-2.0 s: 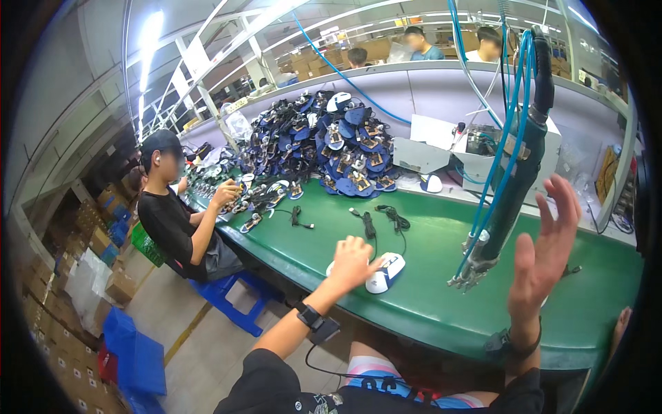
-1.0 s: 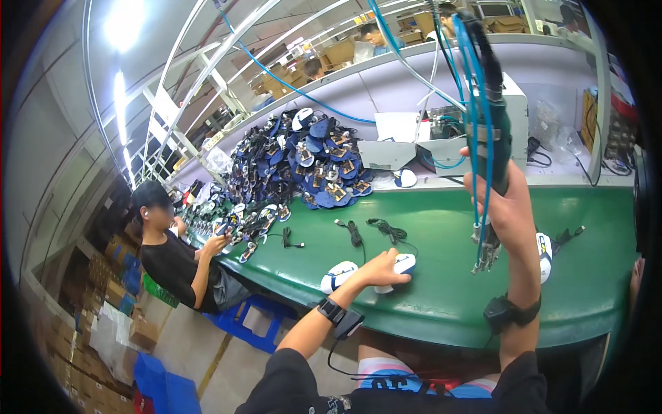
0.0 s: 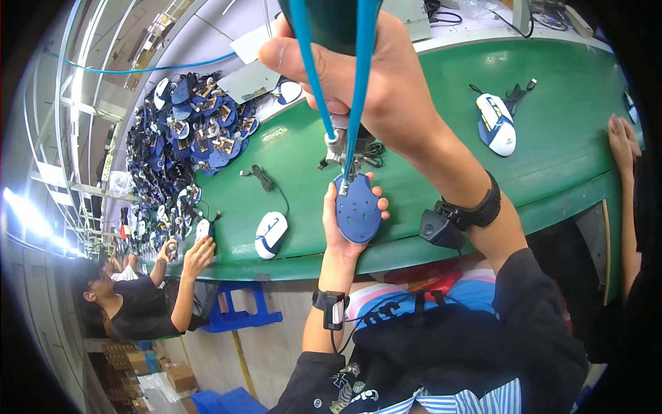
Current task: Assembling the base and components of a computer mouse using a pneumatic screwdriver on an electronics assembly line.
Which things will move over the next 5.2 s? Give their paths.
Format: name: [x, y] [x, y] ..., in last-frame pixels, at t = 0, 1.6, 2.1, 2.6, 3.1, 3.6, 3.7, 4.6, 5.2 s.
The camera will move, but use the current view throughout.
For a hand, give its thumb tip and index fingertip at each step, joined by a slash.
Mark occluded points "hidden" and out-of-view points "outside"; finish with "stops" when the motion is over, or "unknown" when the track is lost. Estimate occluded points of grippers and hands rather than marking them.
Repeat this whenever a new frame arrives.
green pneumatic screwdriver with blue hoses: [339, 47] [299, 76] [289, 86] [287, 88] [266, 115] [245, 131] [250, 127] [274, 110] [269, 119]
white and blue wired mouse: [357, 208] [350, 205] [344, 205] [341, 205] [342, 205] [337, 209] [337, 209] [321, 206] [314, 208]
left hand: [329, 184]/[369, 174] [327, 182]/[361, 176] [324, 182]/[357, 176] [319, 185]/[354, 176] [320, 190]/[343, 173] [317, 192]/[341, 176] [317, 192]/[341, 177] [304, 187]/[329, 172] [302, 188]/[327, 172]
right hand: [264, 60]/[272, 55] [242, 92]/[261, 84] [236, 110]/[252, 97] [235, 119]/[250, 109] [221, 144]/[235, 126] [221, 159]/[237, 149] [213, 160]/[231, 152] [223, 125]/[234, 115] [232, 145]/[248, 138]

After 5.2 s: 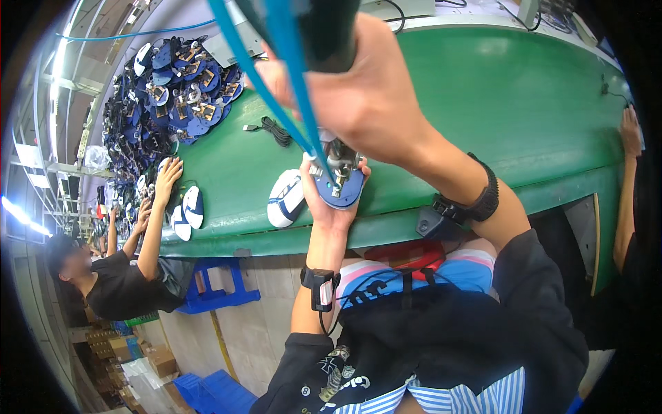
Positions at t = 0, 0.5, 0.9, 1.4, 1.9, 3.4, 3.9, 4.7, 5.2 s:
green pneumatic screwdriver with blue hoses: [316, 54] [418, 47] [323, 57] [303, 71] outside outside [288, 20] hidden hidden
white and blue wired mouse: [338, 176] [332, 169] [338, 176] [338, 178] [353, 134] [424, 95] stops
white and blue wired mouse: [287, 199] [287, 199] [287, 199] [287, 199] [287, 199] [299, 166] [297, 162] [301, 162] [305, 158]
left hand: [303, 156]/[333, 140] [304, 154]/[335, 141] [305, 156]/[327, 142] [310, 155]/[330, 139] [344, 114]/[348, 101] [297, 155]/[326, 139] stops
right hand: [259, 81]/[278, 77] outside [241, 89]/[258, 78] [241, 112]/[265, 102] unknown

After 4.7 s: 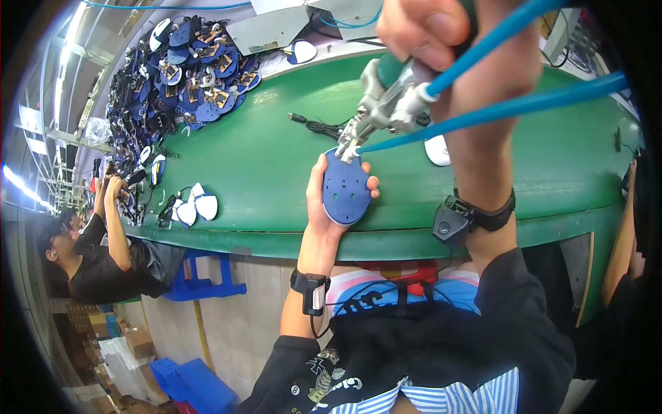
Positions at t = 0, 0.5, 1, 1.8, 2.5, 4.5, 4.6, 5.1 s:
green pneumatic screwdriver with blue hoses: hidden hidden hidden [408, 25] [353, 44] [452, 45] [440, 44] [297, 39]
white and blue wired mouse: [345, 187] [344, 188] [343, 189] [342, 185] [337, 189] [320, 181] stops
left hand: [319, 158]/[353, 148] [317, 160]/[352, 151] [318, 160]/[352, 150] [316, 157]/[352, 149] [303, 163]/[342, 151] [290, 158]/[324, 147] [290, 157]/[323, 147] [289, 160]/[316, 145]

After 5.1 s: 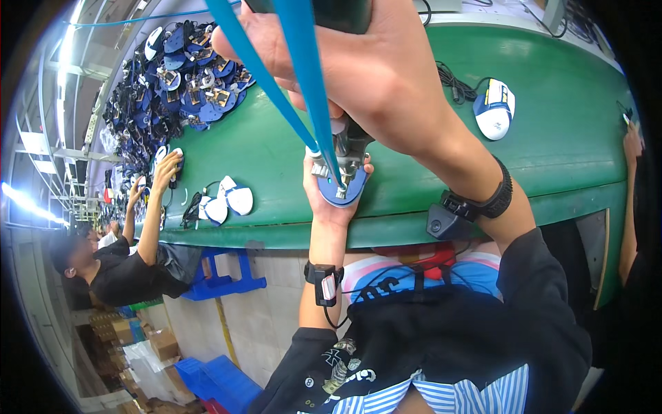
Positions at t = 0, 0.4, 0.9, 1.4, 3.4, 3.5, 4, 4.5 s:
green pneumatic screwdriver with blue hoses: [321, 36] [299, 41] [266, 65] [446, 34] [280, 62] [451, 34] hidden outside
white and blue wired mouse: [341, 174] [330, 177] [310, 173] [253, 208] [306, 173] [310, 177] [427, 95] [427, 95]
white and blue wired mouse: [237, 196] [237, 196] [237, 196] [237, 196] [237, 196] [237, 196] [237, 196] [265, 177]
left hand: [307, 150]/[333, 134] [304, 153]/[330, 134] [295, 157]/[320, 138] [313, 141]/[348, 131] [316, 154]/[333, 143] [312, 144]/[340, 136] [317, 130]/[267, 113] [277, 179]/[254, 156]
right hand: [221, 45]/[227, 51] [211, 72]/[232, 76] [206, 99]/[226, 98] unknown

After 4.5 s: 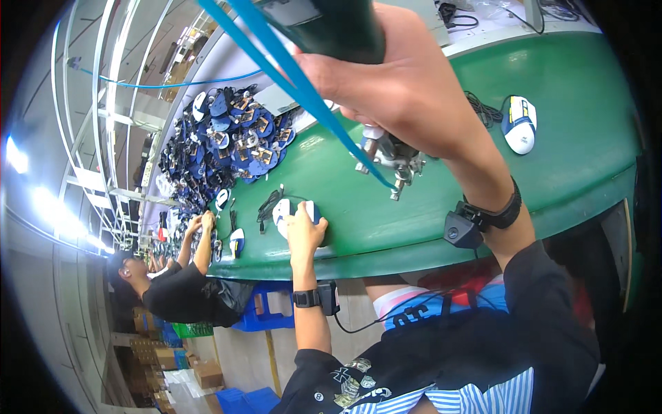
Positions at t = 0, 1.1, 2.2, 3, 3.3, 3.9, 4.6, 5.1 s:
green pneumatic screwdriver with blue hoses: [346, 52] [306, 109] [290, 119] [291, 108] [293, 119] [297, 135] [270, 150] [308, 132]
white and blue wired mouse: [309, 218] [370, 225] [364, 227] [368, 223] [367, 224] [365, 224] [368, 228] [360, 226]
left hand: [322, 220]/[301, 202] [343, 221]/[378, 198] [345, 219]/[373, 201] [348, 211]/[376, 196] [347, 213]/[377, 199] [346, 216]/[369, 200] [342, 220]/[364, 203] [338, 218]/[359, 199]
right hand: [286, 76]/[299, 70] [262, 136]/[274, 123] [262, 153]/[272, 143] [261, 134]/[275, 124] [260, 144]/[271, 131] [247, 138]/[262, 112] [256, 191]/[268, 176] [265, 154]/[281, 145]

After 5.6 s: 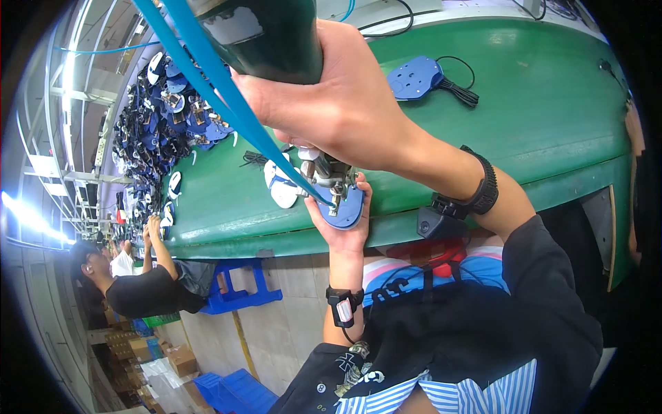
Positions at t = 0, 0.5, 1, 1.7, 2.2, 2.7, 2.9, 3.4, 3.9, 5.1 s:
green pneumatic screwdriver with blue hoses: [274, 57] [348, 66] [241, 85] [237, 102] [229, 79] outside outside outside [289, 29] [318, 25]
white and blue wired mouse: [339, 197] [334, 194] [350, 214] [345, 220] [344, 202] [456, 121] stops
white and blue wired mouse: [281, 183] [281, 183] [281, 183] [281, 183] [281, 183] [281, 183] [308, 173] [358, 196] [356, 203] [354, 202]
left hand: [307, 190]/[330, 169] [306, 186]/[326, 164] [309, 200]/[328, 177] [321, 199]/[332, 181] [308, 192]/[326, 170] [345, 129]/[301, 111] [318, 169]/[281, 154] [308, 185]/[338, 166] [313, 186]/[348, 167] [314, 184]/[346, 163]
right hand: [233, 103]/[258, 99] [220, 76]/[237, 56] [224, 150]/[251, 141] [225, 169]/[250, 157] [215, 162]/[238, 154] unknown

